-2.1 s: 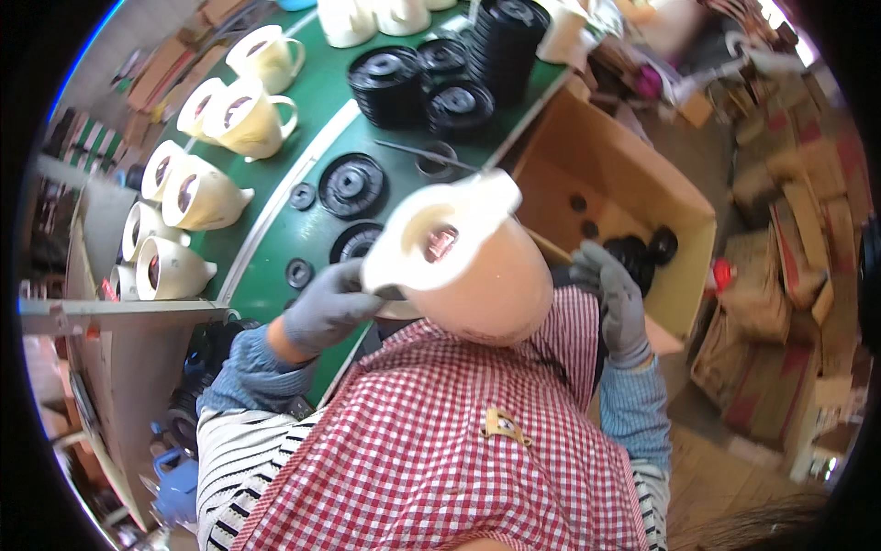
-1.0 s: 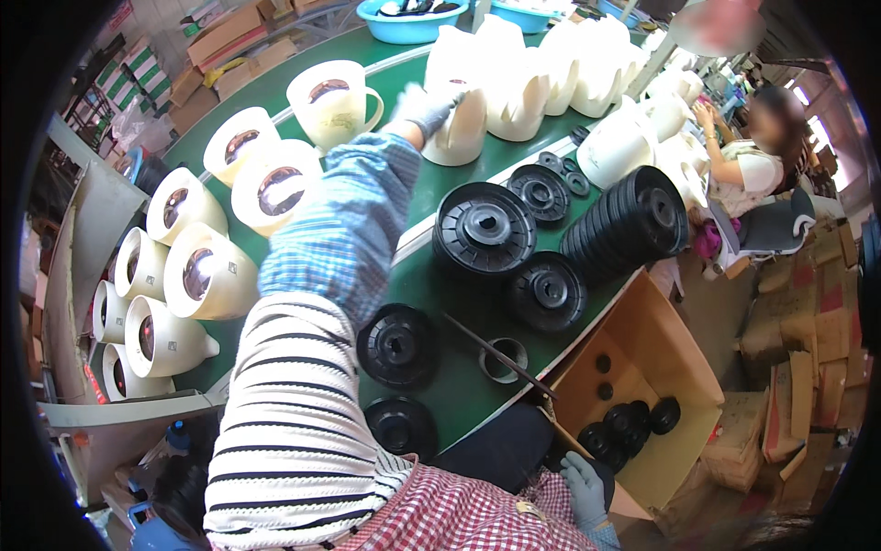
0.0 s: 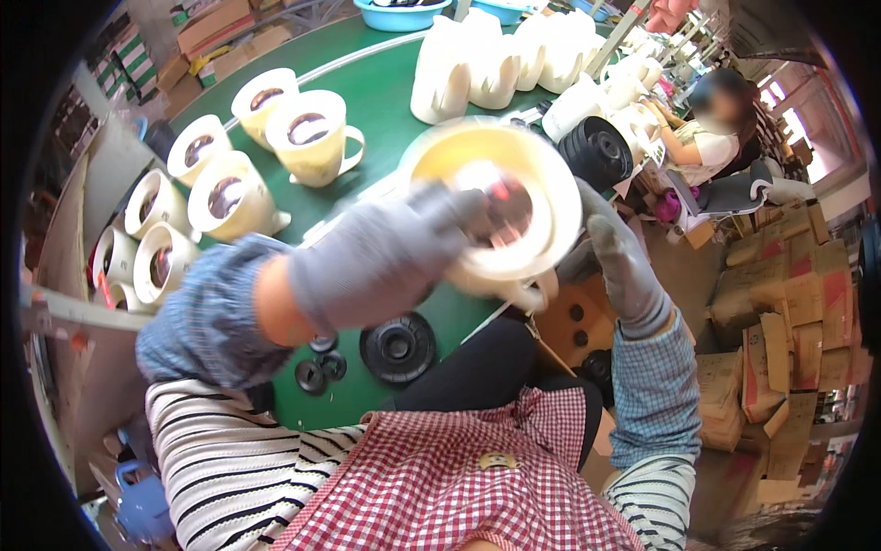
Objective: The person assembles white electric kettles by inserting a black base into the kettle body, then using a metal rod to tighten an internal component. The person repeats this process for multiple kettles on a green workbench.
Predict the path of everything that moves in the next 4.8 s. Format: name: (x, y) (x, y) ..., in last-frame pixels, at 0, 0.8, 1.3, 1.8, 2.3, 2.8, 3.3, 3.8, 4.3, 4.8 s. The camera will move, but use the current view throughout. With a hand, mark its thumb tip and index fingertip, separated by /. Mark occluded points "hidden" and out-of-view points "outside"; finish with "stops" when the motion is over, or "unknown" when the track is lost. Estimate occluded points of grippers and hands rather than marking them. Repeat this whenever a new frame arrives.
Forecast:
white kettle body: (493, 209) (509, 356) hidden hidden hidden (438, 323) (470, 364) (487, 375) (492, 382) (501, 387)
round black kettle base: (470, 158) (470, 158) (470, 158) (507, 166) (521, 462) (567, 458) (590, 432) (596, 430) (603, 440) (600, 443)
right hand: (589, 227)/(565, 195) (586, 354)/(568, 320) (523, 215)/(521, 211) (538, 156)/(542, 159) (543, 498)/(528, 471) (579, 483)/(564, 416) (569, 475)/(611, 394) (560, 469)/(610, 397) (562, 478)/(620, 414) (554, 480)/(611, 430)

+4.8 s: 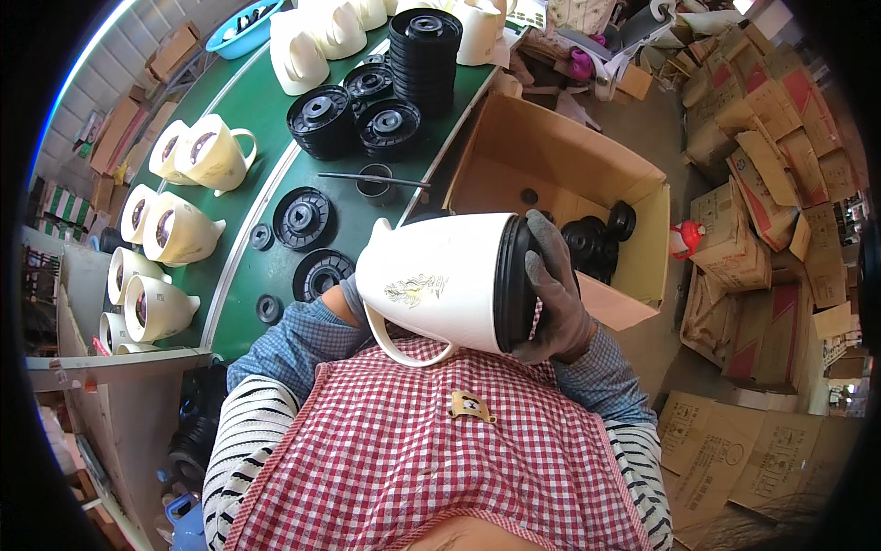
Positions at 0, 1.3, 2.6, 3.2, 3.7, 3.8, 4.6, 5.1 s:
white kettle body: (431, 281) (456, 272) (485, 301) (489, 295) (490, 301) (493, 296) (480, 299) (494, 279)
round black kettle base: (518, 282) (553, 291) hidden hidden hidden hidden (496, 265) (499, 253)
metal socket wrench with rod handle: (374, 180) (374, 180) (374, 180) (374, 180) (374, 180) (374, 180) (374, 180) (510, 230)
left hand: (392, 214)/(446, 230) (355, 220)/(420, 231) (469, 336)/(482, 294) (469, 325)/(485, 285) (409, 282)/(417, 306) (418, 279)/(431, 314) (338, 187)/(347, 166) (471, 206)/(485, 197)
right hand: (503, 354)/(518, 260) (504, 279)/(508, 231) (491, 345)/(501, 301) (490, 334)/(498, 274) (496, 355)/(526, 261) (500, 358)/(529, 267) (523, 268)/(525, 235) (541, 241)/(530, 216)

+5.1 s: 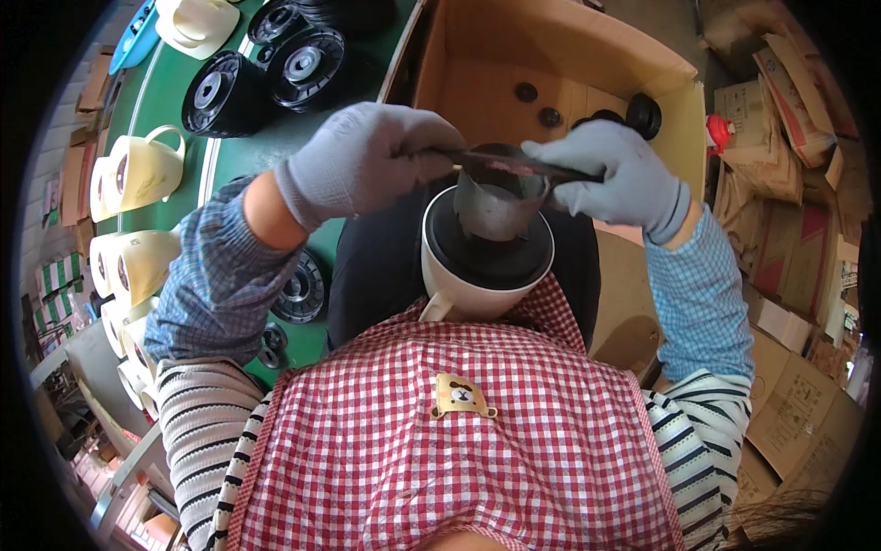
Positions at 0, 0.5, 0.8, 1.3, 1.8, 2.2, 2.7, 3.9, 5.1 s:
white kettle body: (485, 269) (485, 269) (485, 269) (485, 269) (485, 269) (485, 269) (485, 269) (485, 269) (123, 62)
metal socket wrench with rod handle: (500, 186) (498, 212) (490, 215) (480, 176) (503, 178) (505, 181) (515, 212) (498, 206) (283, 160)
left hand: (434, 166)/(453, 144) (464, 180)/(478, 167) (477, 178)/(483, 181) (521, 334)/(550, 284) (535, 334)/(513, 303) (419, 123)/(429, 164) (470, 252)/(459, 226) (464, 155)/(456, 174) (122, 99)/(118, 97)
right hand: (548, 200)/(528, 161) (536, 300)/(508, 192) (533, 368)/(485, 221) (626, 185)/(490, 154) (511, 150)/(504, 174) (565, 239)/(557, 204) (561, 185)/(536, 170) (534, 261)/(557, 255) (350, 165)/(364, 145)

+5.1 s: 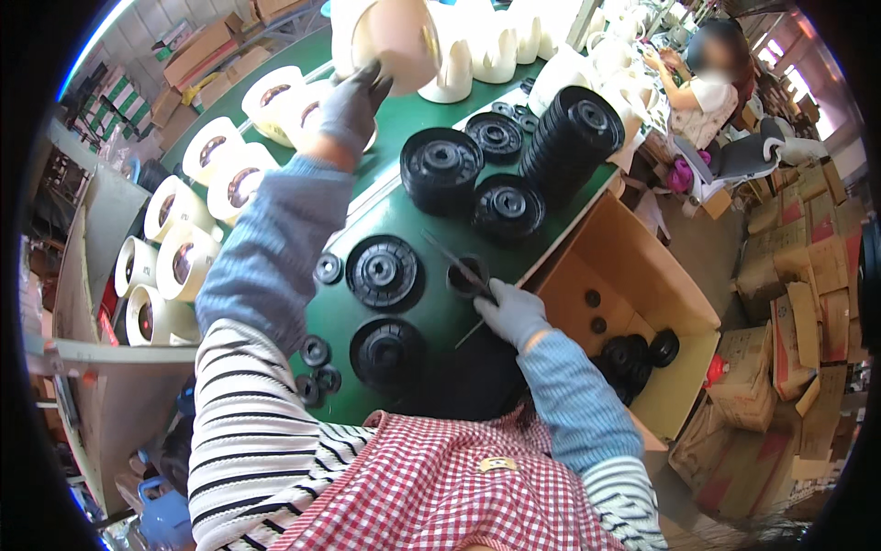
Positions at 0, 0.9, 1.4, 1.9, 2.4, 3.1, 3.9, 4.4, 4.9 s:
white kettle body: (390, 41) (391, 71) stops
white kettle body: (319, 117) (326, 120) (314, 168) (484, 330) (399, 365) hidden hidden (465, 356) (490, 384)
round black kettle base: (440, 158) (440, 158) (440, 158) (440, 158) (440, 158) (467, 165) (515, 504) (554, 492) (614, 490)
left hand: (361, 71)/(351, 62) (333, 136)/(331, 111) (315, 217)/(306, 191) (375, 328)/(380, 295) unknown
right hand: (478, 299)/(491, 289) (574, 378)/(575, 360) (528, 292)/(522, 243) (556, 313)/(535, 288) (466, 352)/(455, 315) (501, 147)/(506, 148) (533, 522)/(510, 492) (573, 504)/(533, 442) (595, 513)/(642, 414)

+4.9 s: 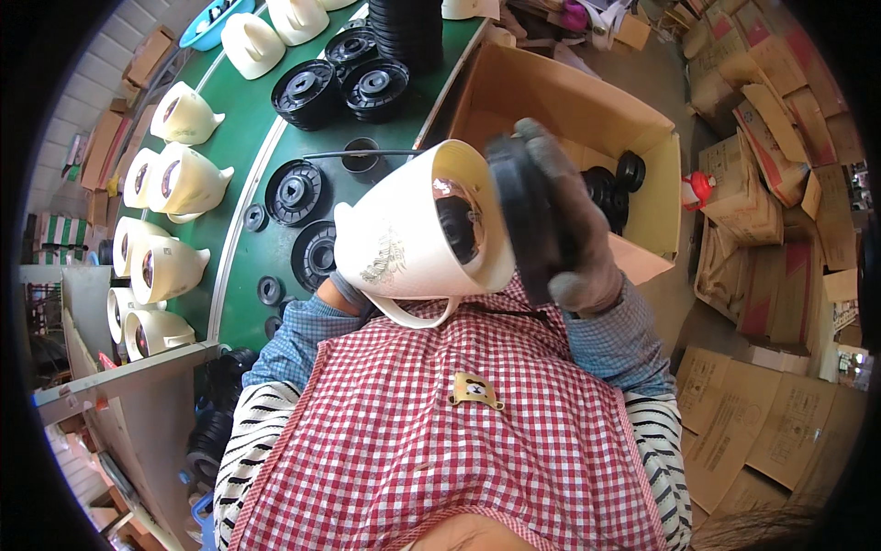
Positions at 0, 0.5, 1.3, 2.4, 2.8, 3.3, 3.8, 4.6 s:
white kettle body: (420, 231) (418, 241) (439, 239) (462, 245) (470, 235) (471, 222) (507, 270) (506, 275)
round black kettle base: (524, 220) (492, 220) (523, 220) (565, 252) (582, 245) (574, 224) hidden hidden
left hand: (381, 215)/(414, 205) (394, 210)/(430, 204) (411, 188)/(455, 192) (384, 189)/(428, 188) (415, 213)/(431, 191) (371, 196)/(417, 175) (496, 256)/(505, 213) (490, 306)/(501, 276)
right hand: (555, 294)/(539, 149) (505, 296)/(490, 173) (528, 320)/(518, 192) (531, 279)/(559, 173) (553, 244)/(551, 173) (562, 255)/(540, 185) (545, 227)/(528, 206) (515, 312)/(518, 283)

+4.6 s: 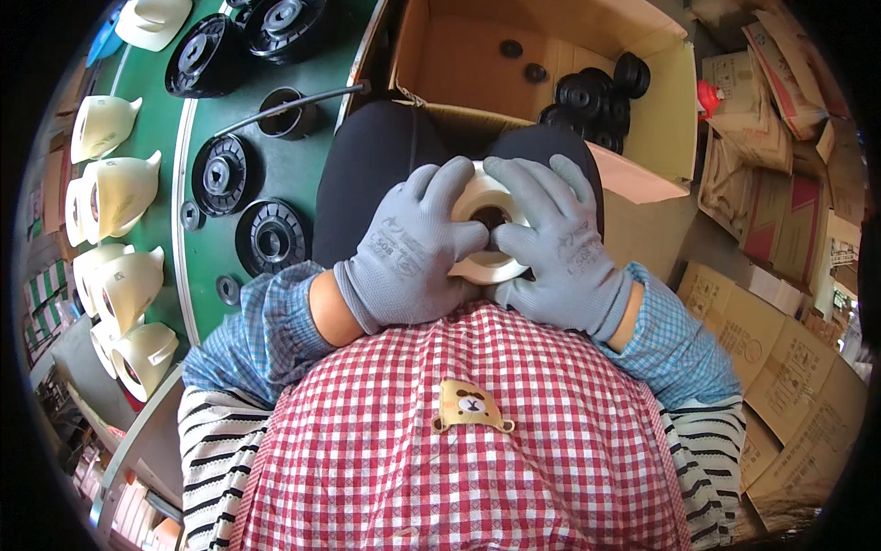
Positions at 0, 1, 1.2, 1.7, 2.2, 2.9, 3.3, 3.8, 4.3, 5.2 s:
white kettle body: (486, 227) (483, 236) (498, 253) (476, 158) (469, 210) (489, 173) stops
round black kettle base: hidden hidden hidden (480, 95) (485, 171) (496, 141) stops
metal socket wrench with rod handle: (284, 112) (284, 112) (284, 112) (284, 112) (284, 116) (499, 143) (493, 132) (510, 110) (513, 139) (491, 147)
left hand: (468, 275)/(478, 237) (386, 231)/(389, 199) (359, 204)/(392, 239) (436, 245)/(425, 210) (250, 133)/(250, 111) (448, 121)/(447, 107) (501, 98)/(491, 102) (542, 295)/(529, 245) (437, 147)/(440, 154) (485, 101)/(472, 103)
right hand: (500, 280)/(502, 242) (494, 296)/(496, 163) (507, 311)/(529, 201) (577, 179)/(601, 98) (521, 163)/(514, 114) (557, 162)/(539, 128) (517, 267)/(466, 122) (628, 75)/(472, 50) (525, 149)/(521, 118) (516, 172)/(476, 90)

